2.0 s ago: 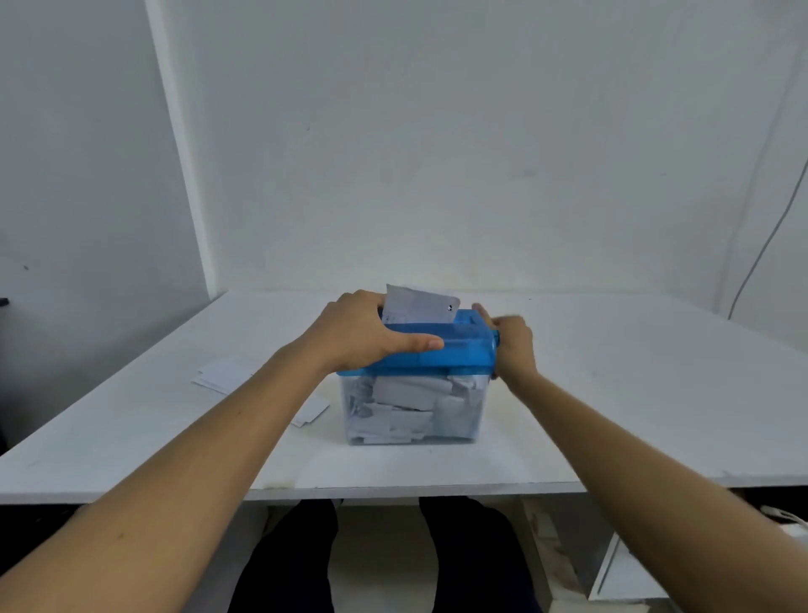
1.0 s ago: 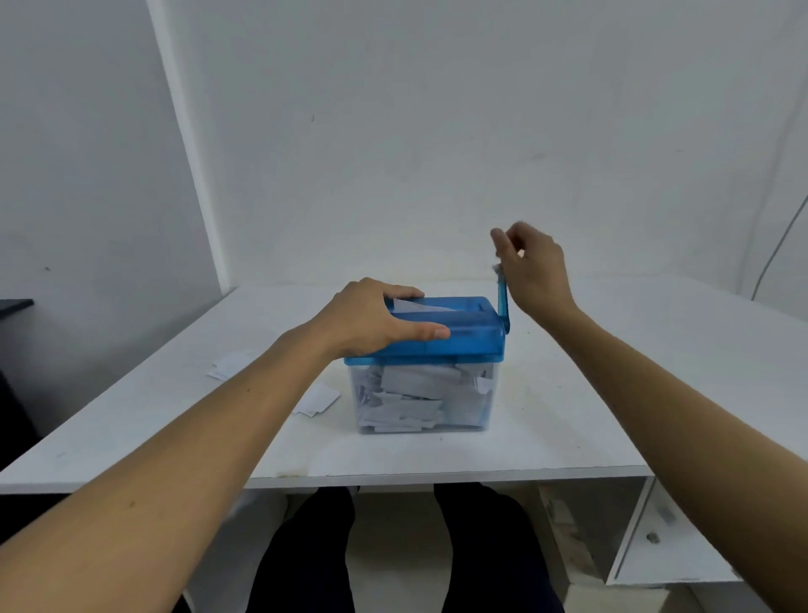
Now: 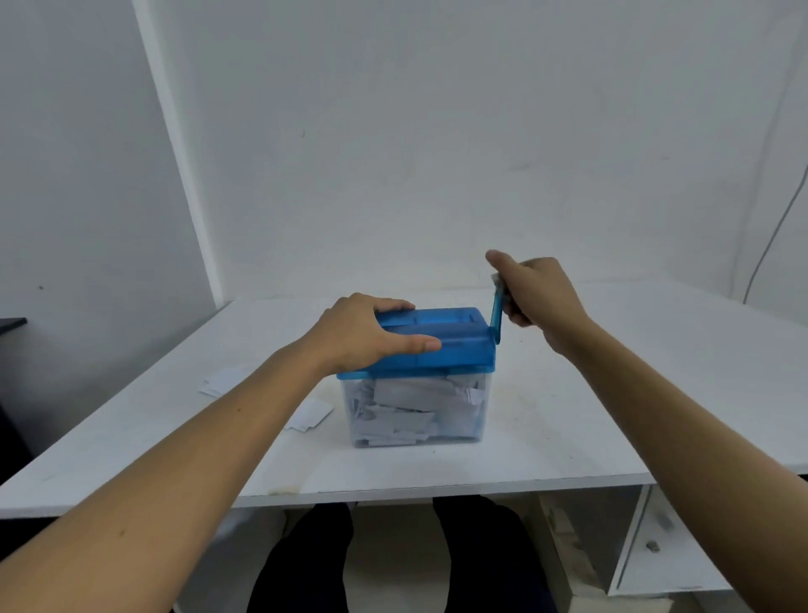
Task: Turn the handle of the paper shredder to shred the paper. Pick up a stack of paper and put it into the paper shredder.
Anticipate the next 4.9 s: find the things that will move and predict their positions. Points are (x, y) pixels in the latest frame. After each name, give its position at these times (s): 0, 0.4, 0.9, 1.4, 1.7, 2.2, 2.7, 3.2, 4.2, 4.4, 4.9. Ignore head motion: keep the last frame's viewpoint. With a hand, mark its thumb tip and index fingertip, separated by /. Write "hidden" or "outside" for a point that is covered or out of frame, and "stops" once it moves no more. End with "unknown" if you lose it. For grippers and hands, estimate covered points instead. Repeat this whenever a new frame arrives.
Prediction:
blue shredder crank handle: (497, 310) (498, 334) (496, 330) (496, 330) (496, 330) (496, 330) (496, 330) (496, 330) (496, 330) (496, 330) hidden
white paper strips with black print: hidden hidden hidden (270, 403) (270, 403) (243, 392) (238, 395) (237, 395) (311, 178) (378, 189) (374, 285)
left hand: (439, 343)/(415, 308) (436, 340)/(416, 308) (415, 309)/(406, 287) (247, 343)/(265, 341) (226, 417)/(247, 400) (224, 421)/(244, 405) (224, 423)/(239, 402) (224, 422)/(240, 406) (322, 228)/(332, 232) (369, 223)/(376, 227) (364, 277)/(368, 291)
right hand: (489, 259)/(499, 294) (469, 321)/(481, 337) (394, 270)/(398, 278) (270, 302)/(276, 298) (247, 387)/(251, 381) (279, 393)/(292, 395) (294, 397)/(283, 394) (267, 408)/(282, 396) (347, 241)/(352, 251) (386, 241)/(391, 252) (390, 298)/(412, 310)

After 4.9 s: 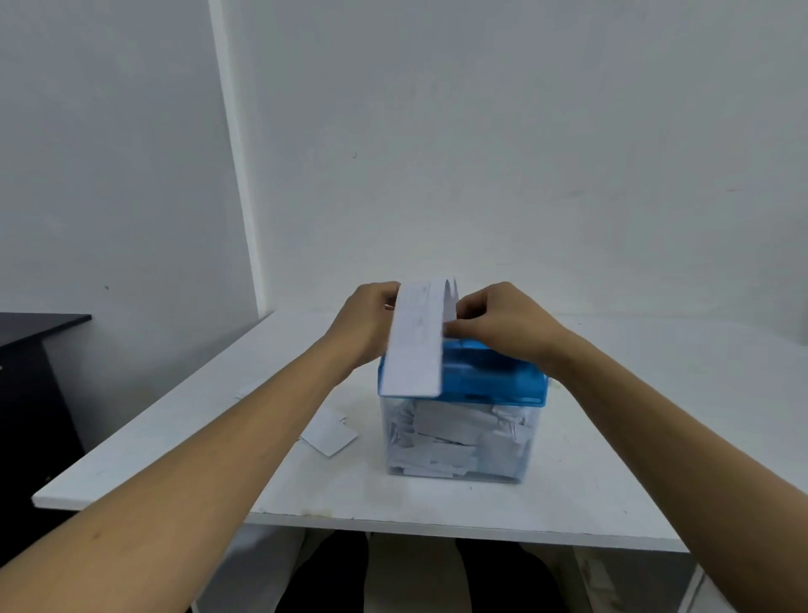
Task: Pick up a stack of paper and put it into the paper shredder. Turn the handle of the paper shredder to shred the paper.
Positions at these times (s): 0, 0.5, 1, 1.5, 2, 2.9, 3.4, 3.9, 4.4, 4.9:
blue shredder crank handle: hidden hidden hidden hidden hidden (544, 396) (549, 371) (547, 351) (548, 401) (560, 358)
white paper strips with black print: (422, 310) (436, 330) (431, 279) (436, 324) (438, 325) (434, 326) (438, 323) (439, 330) stops
left hand: (412, 301)/(415, 315) (424, 303)/(432, 308) (434, 277)/(438, 297) (433, 333)/(430, 335) (435, 332)/(439, 320) (430, 332)/(431, 314) (434, 337)/(434, 313) (440, 341)/(435, 326) (485, 363)/(450, 341) (479, 370)/(454, 338)
right hand: (438, 324)/(459, 337) (445, 333)/(450, 348) (447, 335)/(465, 353) (446, 332)/(463, 346) (450, 333)/(458, 346) (528, 430)/(531, 406) (553, 389)/(583, 378) (510, 289)/(544, 319) (546, 387)/(543, 427) (563, 311)/(563, 341)

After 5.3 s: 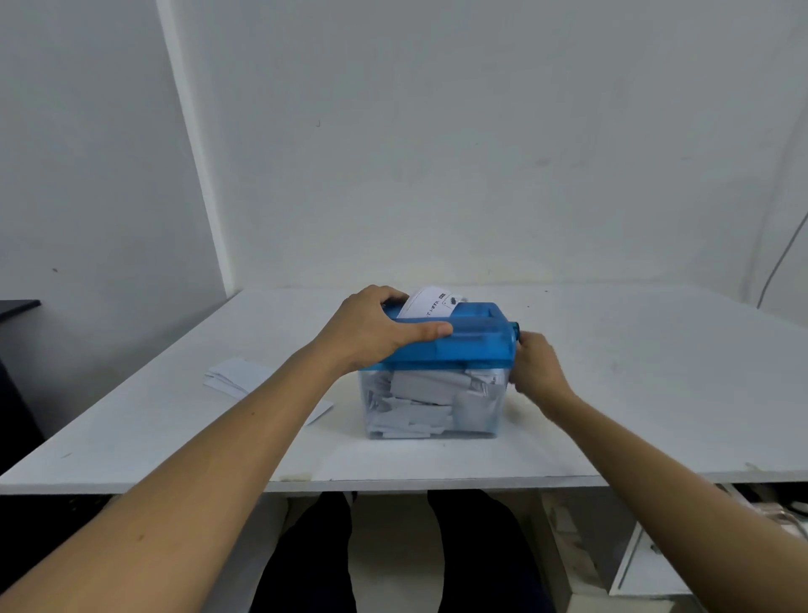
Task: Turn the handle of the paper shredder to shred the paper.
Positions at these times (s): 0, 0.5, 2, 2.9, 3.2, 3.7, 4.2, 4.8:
blue shredder crank handle: (515, 344) (530, 352) (525, 365) (533, 327) (526, 334) (531, 369) (542, 345) (541, 323)
white paper strips with black print: (429, 302) (465, 292) (478, 304) (485, 309) (483, 313) (492, 317) hidden hidden
left hand: (447, 328)/(418, 304) (456, 323)/(422, 302) (517, 346)/(469, 319) (514, 344)/(468, 327) (515, 346)/(467, 325) (518, 343)/(465, 320) (533, 347)/(481, 327) (503, 317)/(473, 288)
right hand: (504, 339)/(496, 362) (525, 342)/(560, 390) (508, 405)/(510, 385) (511, 255)/(552, 292) (487, 300)/(511, 321) (531, 383)/(534, 420) (513, 329)/(525, 346) (477, 266)/(478, 278)

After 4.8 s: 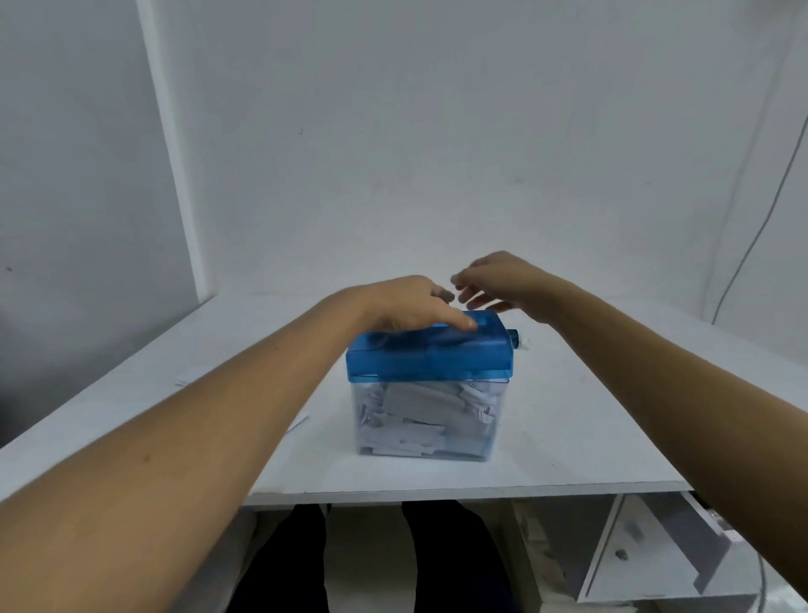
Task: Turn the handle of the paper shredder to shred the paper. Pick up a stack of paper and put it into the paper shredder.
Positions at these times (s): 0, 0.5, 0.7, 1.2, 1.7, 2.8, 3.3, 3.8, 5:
long white paper strips: (226, 395) (226, 395) (226, 395) (218, 390) (216, 390) (220, 379) (199, 259) (354, 211) (414, 238)
left hand: (479, 331)/(450, 301) (276, 316)/(290, 308) (223, 371)/(238, 360) (203, 417)/(218, 397) (203, 417)/(216, 402) (196, 379)/(215, 401) (215, 264)/(249, 272) (355, 210)/(354, 244) (394, 307)/(398, 306)
right hand: (454, 280)/(455, 291) (327, 291)/(341, 296) (270, 322)/(279, 321) (245, 407)/(274, 380) (271, 400)/(280, 391) (241, 358)/(240, 353) (246, 270)/(240, 264) (374, 256)/(368, 246) (410, 312)/(407, 288)

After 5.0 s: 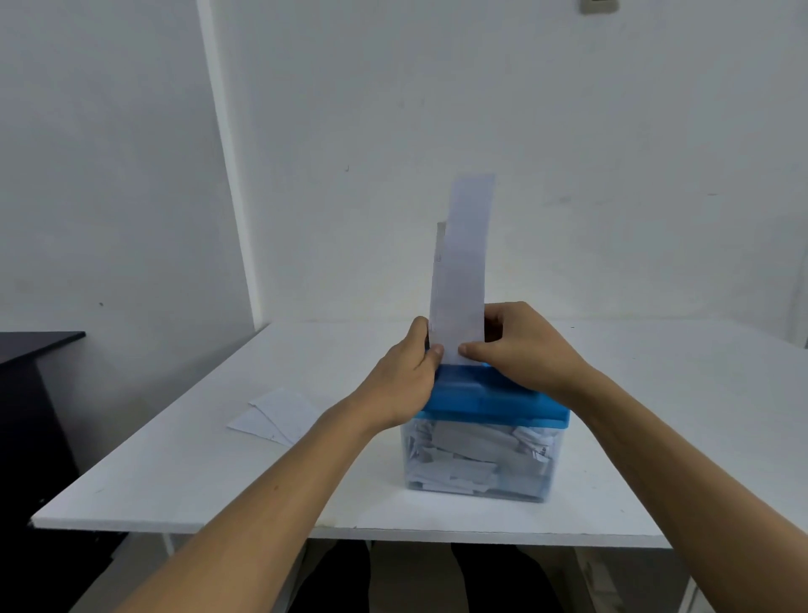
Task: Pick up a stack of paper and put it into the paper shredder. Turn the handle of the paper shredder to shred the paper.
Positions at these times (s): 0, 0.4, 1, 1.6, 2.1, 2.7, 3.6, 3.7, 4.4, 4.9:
blue shredder crank handle: (568, 371) (568, 371) (568, 371) (568, 371) (568, 371) (568, 414) (581, 413) stops
long white paper strips: (462, 272) (474, 275) (454, 309) (457, 279) (458, 334) (458, 331) (459, 311) (467, 322) (474, 292) (470, 298)
left hand: (441, 337)/(446, 336) (438, 340)/(443, 342) (451, 343)/(449, 357) (453, 334)/(451, 350) (454, 341)/(449, 352) (462, 341)/(446, 350) (465, 340)/(458, 345) (465, 340)/(457, 346) (445, 334)/(449, 340) (444, 340)/(452, 344)
right hand: (458, 342)/(454, 317) (466, 334)/(460, 318) (457, 348)/(468, 357) (467, 320)/(466, 339) (602, 411)/(544, 345) (551, 450)/(549, 426) (467, 326)/(501, 353) (467, 327)/(507, 350) (468, 353)/(469, 325) (473, 353)/(468, 323)

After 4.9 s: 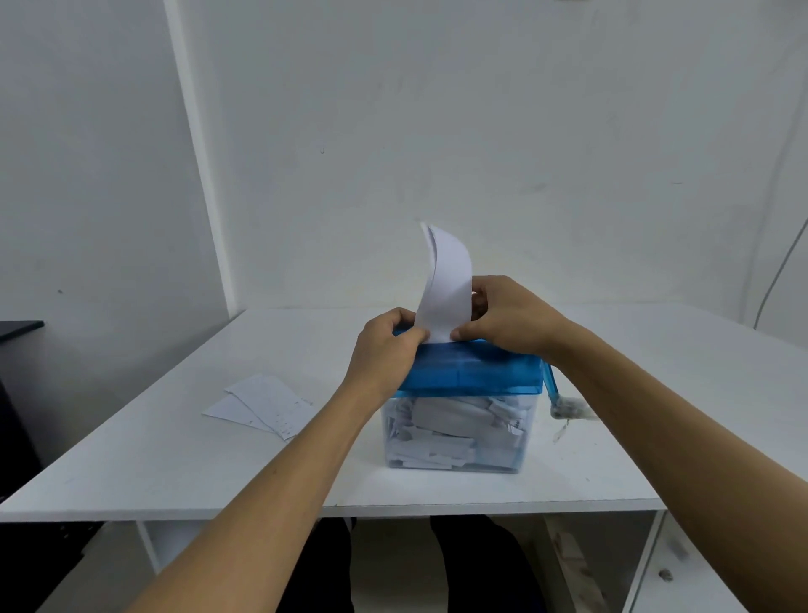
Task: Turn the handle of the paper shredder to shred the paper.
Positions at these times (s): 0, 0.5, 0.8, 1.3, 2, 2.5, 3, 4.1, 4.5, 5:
blue shredder crank handle: (550, 386) (550, 386) (550, 386) (550, 376) (549, 372) (544, 338) (546, 380) (547, 365) (545, 377) (571, 354)
long white paper strips: (447, 281) (451, 263) (444, 291) (442, 304) (458, 265) (442, 309) (456, 319) (489, 305) (489, 328) (511, 327)
left hand: (422, 322)/(429, 326) (425, 325)/(427, 331) (428, 327)/(425, 340) (423, 329)/(421, 338) (427, 327)/(429, 322) (427, 329)/(419, 341) (489, 346)/(441, 331) (503, 360)/(456, 330) (497, 362)/(470, 329) (529, 371)/(484, 342)
right hand: (450, 334)/(445, 305) (448, 319)/(449, 295) (497, 314)/(499, 277) (532, 378)/(543, 360) (504, 402)/(513, 333) (526, 298)/(530, 326) (529, 390)/(527, 401) (529, 366)/(531, 374) (539, 401)/(534, 409) (550, 309)/(589, 346)

